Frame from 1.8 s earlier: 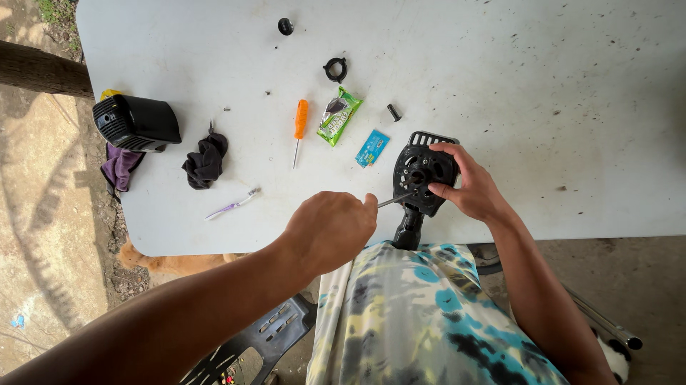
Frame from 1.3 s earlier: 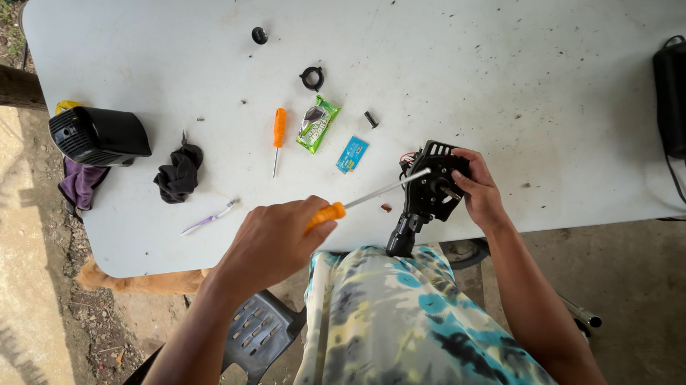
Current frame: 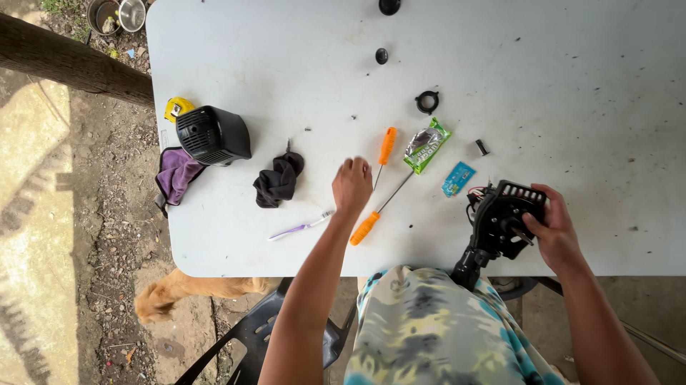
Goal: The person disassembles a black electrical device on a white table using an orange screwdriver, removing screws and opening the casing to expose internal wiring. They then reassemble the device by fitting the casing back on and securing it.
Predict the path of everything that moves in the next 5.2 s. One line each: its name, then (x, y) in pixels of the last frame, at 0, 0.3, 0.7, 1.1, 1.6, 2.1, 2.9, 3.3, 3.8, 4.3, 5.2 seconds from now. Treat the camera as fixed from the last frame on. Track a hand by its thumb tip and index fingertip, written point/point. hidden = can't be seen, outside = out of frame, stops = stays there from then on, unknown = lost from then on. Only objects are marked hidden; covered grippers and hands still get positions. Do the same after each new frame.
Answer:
black fan motor assembly: (504, 222) (502, 230) (497, 221) (483, 209) (493, 222) (494, 225) (499, 226) (497, 225) (497, 223) (498, 224) (502, 215)
left hand: (368, 167)/(364, 169) (356, 127)/(353, 113) (349, 129)/(351, 129) (476, 194)/(478, 187) (505, 212)/(510, 208) (508, 214)/(510, 210) (501, 208)/(501, 200) (504, 201)/(502, 199) (498, 205)/(502, 204) (503, 205)/(504, 207) (516, 204)/(506, 202)
right hand: (524, 215)/(534, 187) (518, 222)/(531, 191) (515, 212)/(529, 187) (509, 197)/(500, 187) (527, 197)/(506, 187) stops

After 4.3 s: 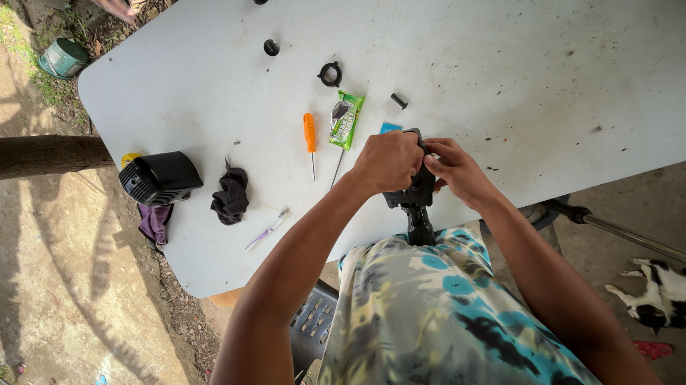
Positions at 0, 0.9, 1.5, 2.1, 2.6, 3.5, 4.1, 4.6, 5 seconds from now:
black fan motor assembly: (415, 187) (415, 177) (412, 186) (418, 185) (419, 187) (413, 170) (419, 168) (406, 176) (391, 171)
long orange screwdriver: (334, 178) (334, 178) (334, 178) (334, 178) (334, 178) (334, 178) (322, 204) (300, 215) (336, 234)
green snack packet: (345, 119) (345, 119) (345, 119) (345, 119) (345, 119) (345, 119) (345, 119) (344, 119) (319, 127)
left hand: (407, 170)/(407, 171) (419, 164)/(412, 164) (409, 171)/(407, 166) (421, 159)/(415, 156) (426, 159)/(419, 155) (323, 187)/(302, 183) (325, 217)/(311, 219) (302, 234)/(286, 231) (326, 260)/(307, 255)
right hand: (427, 153)/(418, 148) (428, 153)/(418, 147) (425, 152)/(416, 147) (426, 152)/(416, 147) (425, 153)/(417, 148) (428, 163)/(425, 138) (435, 162)/(429, 135) (417, 173)/(415, 141) (403, 178)/(400, 161)

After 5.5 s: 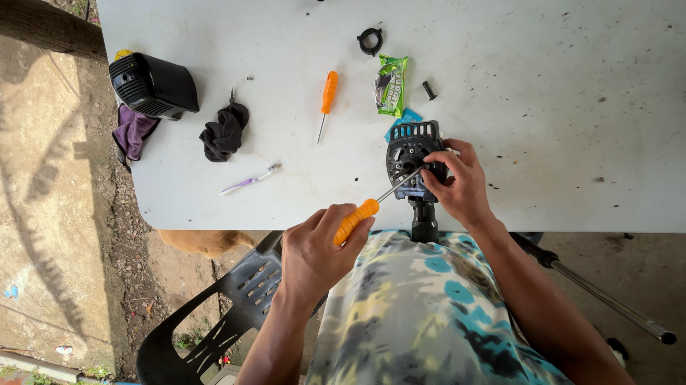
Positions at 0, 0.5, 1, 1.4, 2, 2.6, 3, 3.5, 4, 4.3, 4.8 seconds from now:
black fan motor assembly: (415, 167) (417, 166) (417, 165) (418, 164) (418, 165) (422, 167) (425, 166) stops
long orange screwdriver: (375, 203) (378, 202) (380, 204) (377, 198) (367, 191) (376, 191) (386, 195) (415, 173) (402, 171) (419, 181) (425, 179)
left hand: (369, 221)/(353, 212) (372, 220)/(354, 208) (373, 221)/(355, 210) (365, 206)/(351, 200) (345, 185)/(335, 197) (359, 206)/(340, 190) (384, 208)/(373, 186) (417, 191)/(419, 153) (366, 185)/(403, 164) (408, 221)/(404, 169) (414, 211)/(425, 163)
right hand: (423, 172)/(428, 161) (425, 172)/(428, 162) (428, 174)/(429, 163) (428, 173)/(426, 163) (427, 173)/(428, 165) (431, 178)/(448, 135) (432, 177)/(450, 136) (436, 178)/(454, 137) (442, 177)/(460, 138) (436, 179)/(457, 139) (436, 180)/(455, 139)

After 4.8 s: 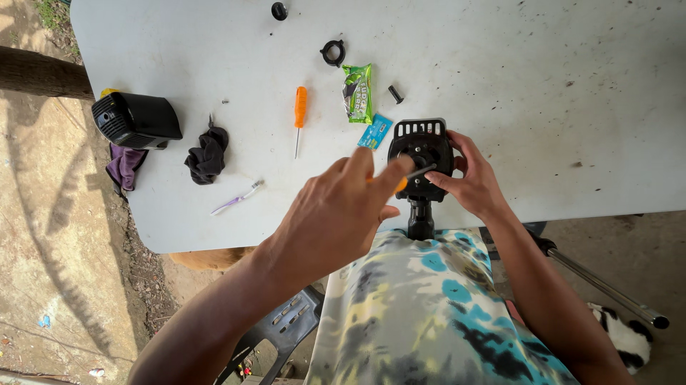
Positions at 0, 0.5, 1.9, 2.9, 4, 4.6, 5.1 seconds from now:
black fan motor assembly: (421, 164) (418, 164) (414, 167) (407, 168) stops
long orange screwdriver: (404, 180) (391, 166) (382, 179) (376, 194) (368, 194) (376, 183) (377, 190)
left hand: (393, 214)/(398, 165) (398, 182)/(365, 147) (364, 190)/(363, 171) (347, 217)/(362, 187) (354, 217)/(347, 207) (355, 218)/(357, 181) (349, 211)/(373, 185)
right hand: (428, 176)/(445, 132) (423, 177)/(439, 134) (419, 178)/(434, 134) stops

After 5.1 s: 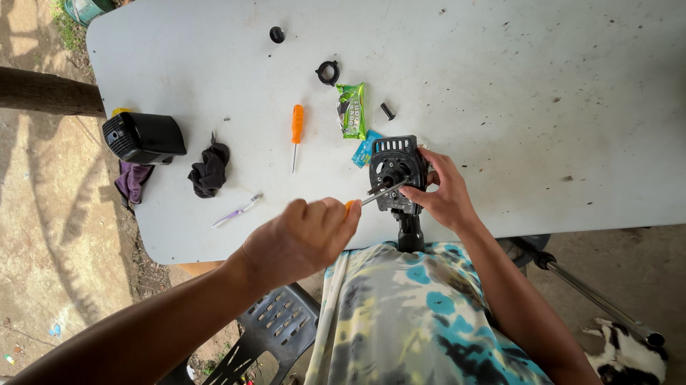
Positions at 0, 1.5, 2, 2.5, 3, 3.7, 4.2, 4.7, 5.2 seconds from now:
black fan motor assembly: (398, 176) (394, 178) (394, 177) (392, 178) (406, 184) (439, 190) (437, 186) (439, 240) outside
long orange screwdriver: (359, 203) (351, 208) (346, 206) (362, 198) (302, 173) (282, 189) stops
left hand: (333, 223)/(354, 199) (339, 233)/(327, 213) (341, 222)/(335, 225) (332, 224)/(342, 197) (312, 183)/(299, 184) (407, 233)/(400, 213) (435, 246)/(434, 226) (384, 252)/(384, 216) (304, 357)/(283, 317)
right hand: (403, 190)/(418, 148) (400, 191)/(414, 148) (400, 188)/(413, 147) (401, 190)/(411, 147) (415, 192)/(426, 155) (440, 204)/(477, 162) (410, 195)/(485, 165) (421, 261)/(496, 230) outside

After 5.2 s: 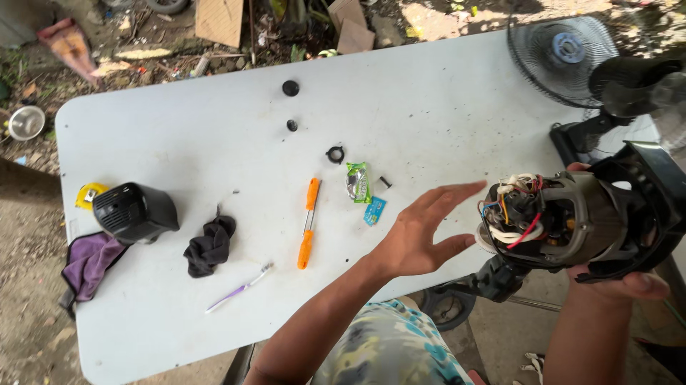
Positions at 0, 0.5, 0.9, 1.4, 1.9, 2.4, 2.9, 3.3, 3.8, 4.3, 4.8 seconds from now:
black fan motor assembly: (579, 219) (619, 181) (587, 176) (598, 175) (629, 183) (598, 173) (595, 187) (601, 193) (621, 208) (558, 182) (573, 179)
left hand: (475, 241)/(480, 184) (472, 234)/(471, 211) (536, 240)/(559, 216) (541, 245)/(564, 228) (500, 304)/(474, 229) (531, 279)/(514, 239) (531, 291)/(515, 238) (524, 303)/(522, 263) (499, 300)/(505, 285) (500, 279)/(492, 266) (507, 274)/(487, 238)
right hand: (641, 274)/(613, 176) (666, 241)/(651, 183) (625, 224)/(602, 173) (634, 226)/(611, 175) outside/(664, 170) (651, 242)/(626, 170) (639, 272)/(625, 180) (677, 241)/(635, 174) (576, 226)/(542, 161) (625, 224)/(573, 174) (601, 244)/(593, 174)

